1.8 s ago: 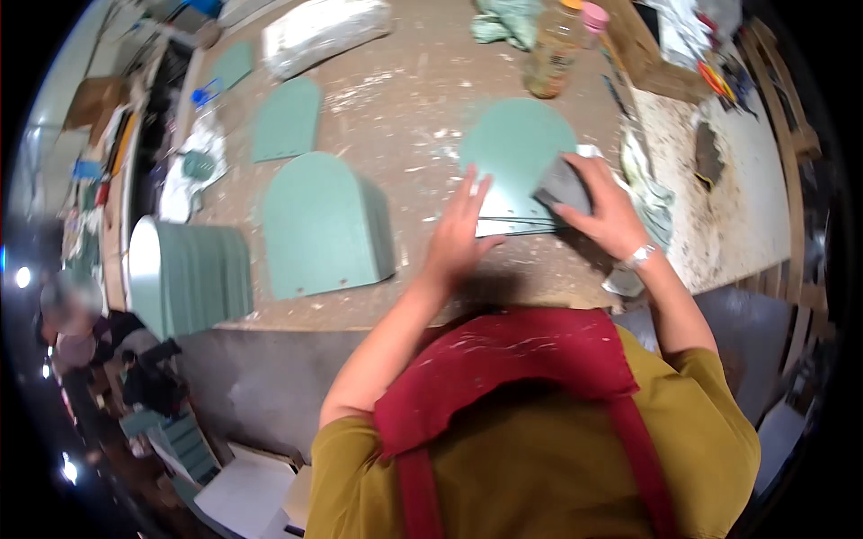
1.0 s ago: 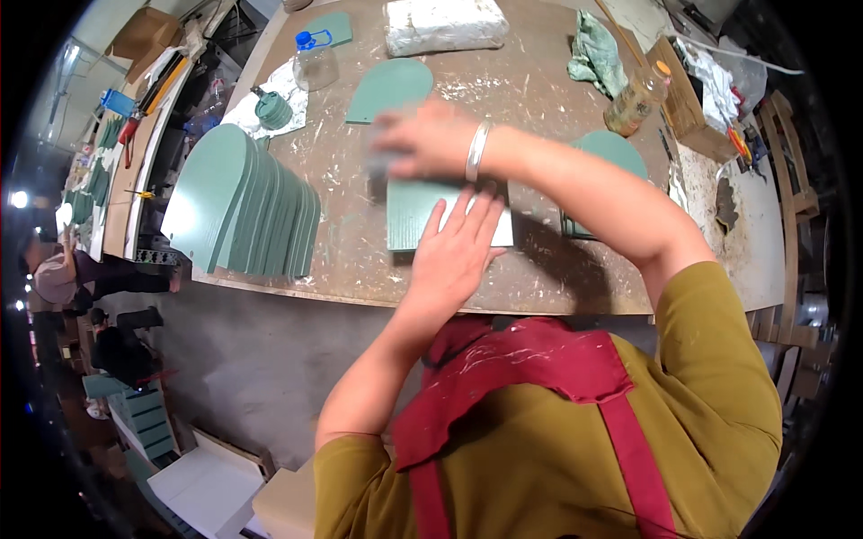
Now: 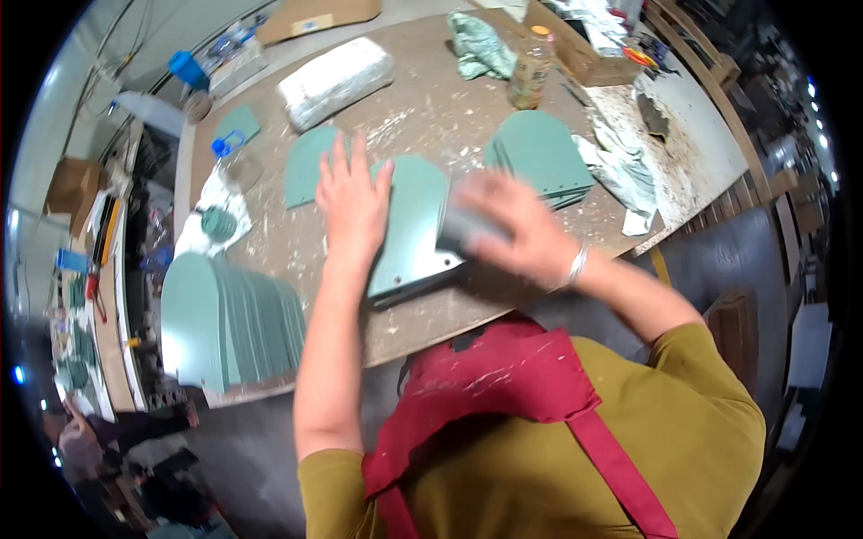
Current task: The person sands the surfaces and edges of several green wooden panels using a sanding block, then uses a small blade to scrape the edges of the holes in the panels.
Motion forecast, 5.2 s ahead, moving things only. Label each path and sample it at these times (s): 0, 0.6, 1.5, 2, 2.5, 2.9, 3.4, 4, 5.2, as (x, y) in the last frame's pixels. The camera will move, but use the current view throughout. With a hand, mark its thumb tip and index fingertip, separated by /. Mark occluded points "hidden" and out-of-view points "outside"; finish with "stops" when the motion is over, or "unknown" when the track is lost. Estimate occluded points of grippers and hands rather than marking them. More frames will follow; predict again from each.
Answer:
gray sanding block: (469, 229) (403, 155) (316, 268) (483, 167) (440, 269) (477, 253) (490, 199) (449, 192) (335, 280)
green arched wooden panel: (409, 226) (409, 226) (409, 226) (409, 226) (360, 239) (356, 244) (392, 221) (403, 229) (390, 236)
left hand: (380, 171)/(361, 145) (371, 180)/(364, 171) (461, 275)/(446, 215) (359, 238)/(313, 215) (319, 255)/(325, 257) (298, 248)/(302, 247) (445, 249)/(429, 210) (408, 230)/(402, 196) (454, 287)/(437, 237)
right hand: (471, 245)/(459, 196) (404, 170)/(401, 147) (333, 282)/(326, 265) (499, 134)/(471, 149) (445, 276)/(420, 237) (472, 242)/(443, 233) (504, 169)/(477, 179) (454, 224)/(437, 182) (350, 272)/(332, 256)

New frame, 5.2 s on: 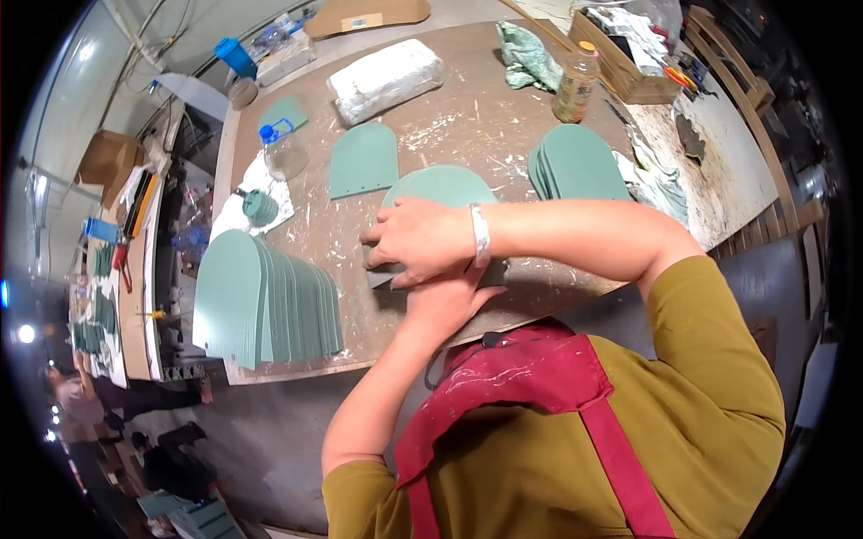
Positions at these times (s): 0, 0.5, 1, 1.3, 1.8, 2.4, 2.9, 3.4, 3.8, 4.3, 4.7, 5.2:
gray sanding block: (383, 267) (382, 210) (398, 176) (444, 169) (557, 207) (648, 202) (661, 205) (568, 230) (558, 228) (543, 218) (541, 243) (573, 254)
green arched wooden panel: (442, 216) (442, 216) (442, 216) (442, 216) (446, 225) (542, 146) (591, 160) stops
green arched wooden panel: hidden hidden hidden hidden (511, 219) (511, 219) (511, 219) (453, 214) (439, 226) (460, 223) stops
left hand: (497, 289)/(488, 239) (508, 289)/(503, 239) (502, 286)/(497, 238) (501, 285)/(496, 239) (411, 241)/(370, 223) (477, 137)/(465, 141) (513, 146)/(493, 120) (496, 267)/(484, 219) (495, 271)/(498, 233) (458, 181)/(440, 154) (451, 170)/(443, 159) (450, 168)/(442, 161)
right hand: (399, 262)/(383, 243) (404, 248)/(389, 233) (402, 188)/(411, 176) (448, 182)/(441, 152) (555, 226)/(552, 189) (651, 201)/(651, 176) (667, 196)/(663, 183) (568, 233)/(560, 206) (559, 217)/(549, 206) (538, 211)/(533, 189) (540, 265)/(530, 221) (574, 280)/(564, 244)

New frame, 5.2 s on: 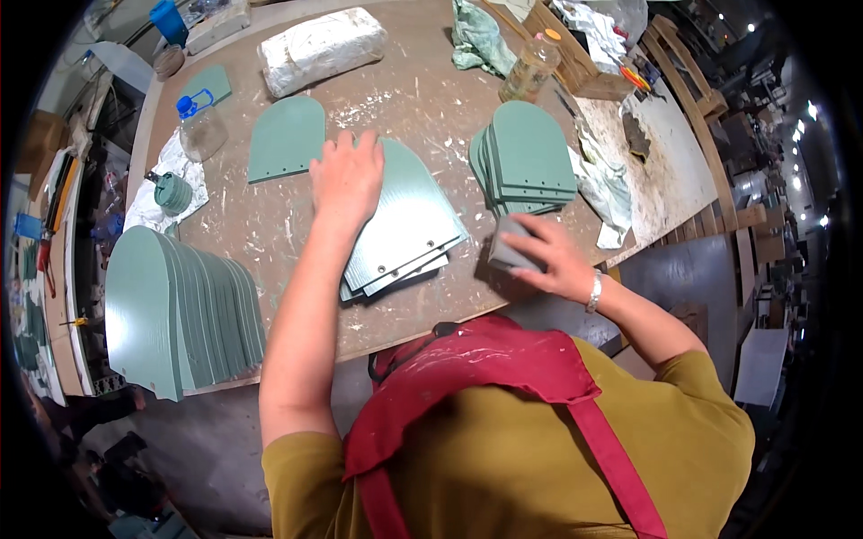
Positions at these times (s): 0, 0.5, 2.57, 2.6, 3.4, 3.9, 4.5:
gray sanding block: (514, 245) (447, 174) (415, 141) (411, 133) (375, 150) (317, 142) (290, 203)
left hand: (377, 150)/(368, 142) (372, 150)/(362, 141) (372, 156)/(365, 139) (370, 154)/(364, 135) (435, 265)/(440, 227) (431, 266)/(437, 228) (423, 268)/(438, 235)
right hand: (515, 272)/(503, 235) (444, 192)/(439, 145) (417, 173)/(414, 139) (410, 147)/(410, 121) (375, 160)/(366, 133) (322, 164)/(316, 140) (321, 235)/(303, 222)

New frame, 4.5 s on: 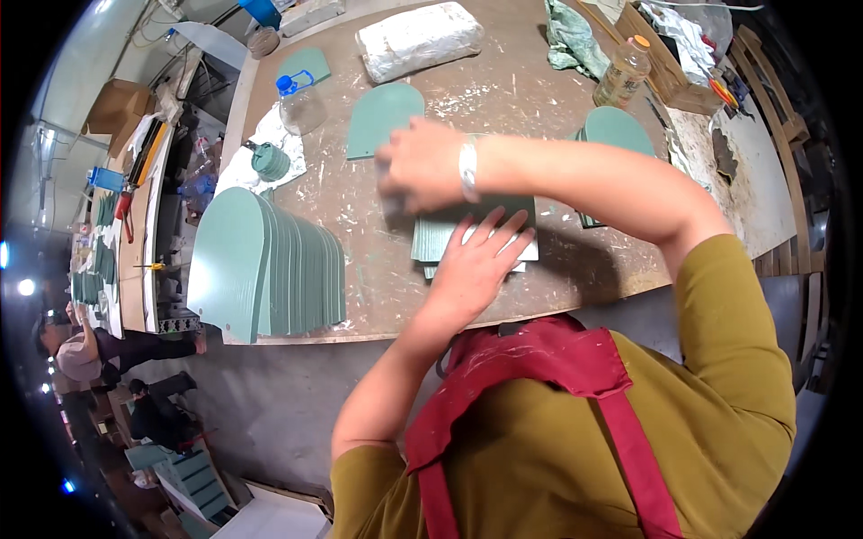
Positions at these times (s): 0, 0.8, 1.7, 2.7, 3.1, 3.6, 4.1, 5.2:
gray sanding block: (388, 182) (457, 105) (543, 142) (501, 138) (433, 123) (474, 109) (471, 126) (470, 127)
green arched wooden panel: (472, 216) (472, 216) (449, 193) (464, 206) (460, 205) (460, 205) (453, 211) (452, 213)
left hand: (507, 259)/(525, 230) (512, 265)/(527, 233) (405, 206)/(402, 186) (440, 244)/(420, 209) (515, 250)/(518, 210) (442, 201)/(423, 158) (414, 185)/(415, 168) (397, 177)/(395, 173)
right hand: (415, 215)/(399, 201) (456, 128)/(458, 110) (540, 131)/(533, 113) (498, 150)/(495, 118) (437, 142)/(434, 123) (475, 134)/(469, 94) (474, 158)/(464, 120) (472, 158)/(463, 119)

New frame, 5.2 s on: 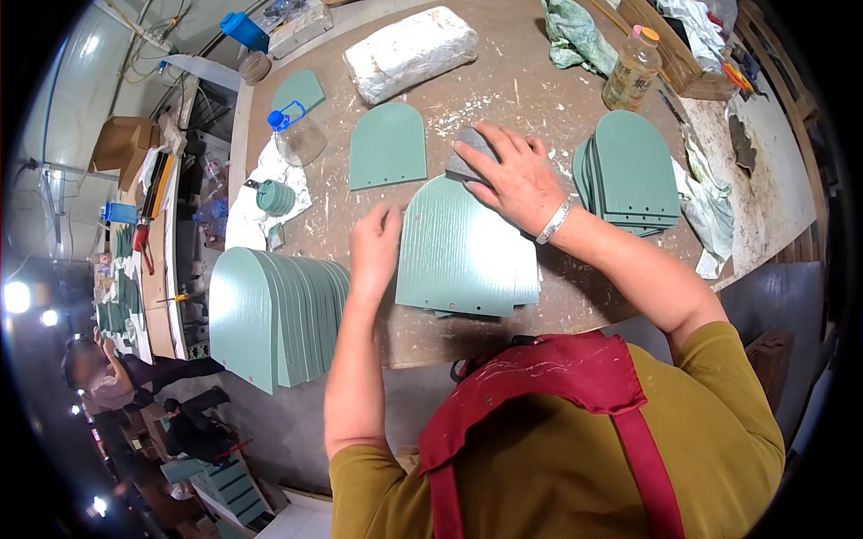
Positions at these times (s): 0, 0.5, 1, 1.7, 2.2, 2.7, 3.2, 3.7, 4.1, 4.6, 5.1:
gray sanding block: (469, 154) (468, 154) (564, 228) (579, 274) stops
green arched wooden panel: (458, 247) (460, 249) (447, 244) (434, 247) (447, 248) (468, 250) (478, 242) stops
small dark scraping blade: (670, 108) (670, 108) (670, 108) (670, 108) (665, 108) (657, 158) (493, 212) (449, 219) (446, 228) (444, 238) (445, 247)
left hand: (400, 212)/(399, 206) (416, 221)/(415, 206) (397, 208)/(398, 207) (386, 222)/(385, 211) (391, 224)/(387, 214) (417, 255)/(410, 251) (435, 246)/(427, 234) (441, 251)/(427, 225) (433, 252)/(425, 226) (427, 194)/(426, 174) (445, 180)/(456, 173)
right hand: (475, 186)/(461, 146) (474, 187)/(460, 148) (546, 249)/(556, 205) (680, 114)/(687, 111) (678, 117)/(682, 122) (662, 179)/(646, 170) (492, 217)/(490, 227) (469, 228)/(452, 202) (466, 237)/(449, 212) (461, 243)/(445, 225) (462, 255)/(447, 236)

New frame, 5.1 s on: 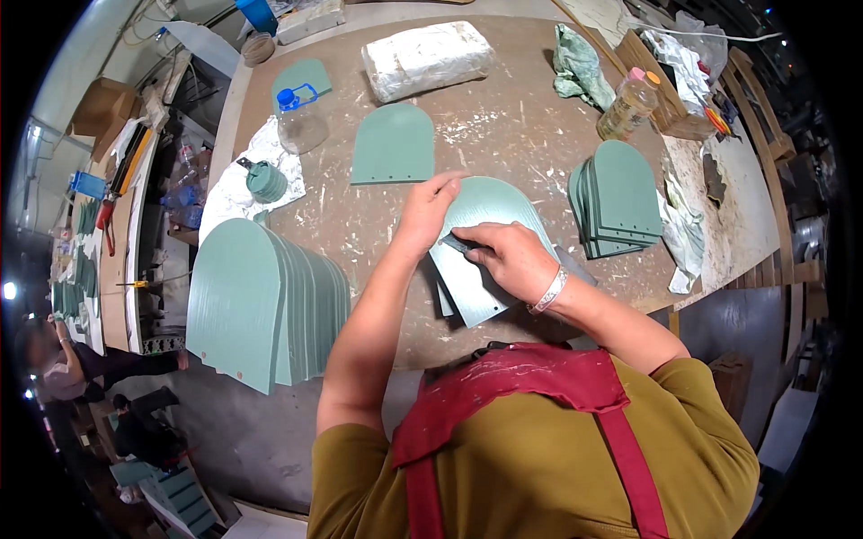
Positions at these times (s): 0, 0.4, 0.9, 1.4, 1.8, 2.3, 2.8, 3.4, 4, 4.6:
green arched wooden panel: (485, 249) (491, 246) (495, 247) (503, 238) (502, 237) (494, 229) (496, 229) (498, 228) (501, 230) hidden
small dark scraping blade: (460, 244) (464, 246) (466, 254) (476, 257) (477, 263) (489, 276) (493, 279) stops
left hand: (456, 183)/(464, 178) (463, 179)/(467, 172) (483, 179)/(480, 175) (470, 173)/(470, 168) (511, 191)/(511, 159) (503, 183)/(478, 169) (500, 185)/(481, 172) (500, 181)/(475, 171) (500, 177)/(470, 181) unknown
right hand: (473, 255)/(458, 235) (477, 253)/(461, 235) (479, 264)/(461, 245) (490, 266)/(475, 247) (492, 271)/(474, 255) (506, 289)/(489, 267) (507, 289)/(490, 268) (514, 287)/(500, 264) (505, 293)/(491, 270) (509, 295)/(499, 266)

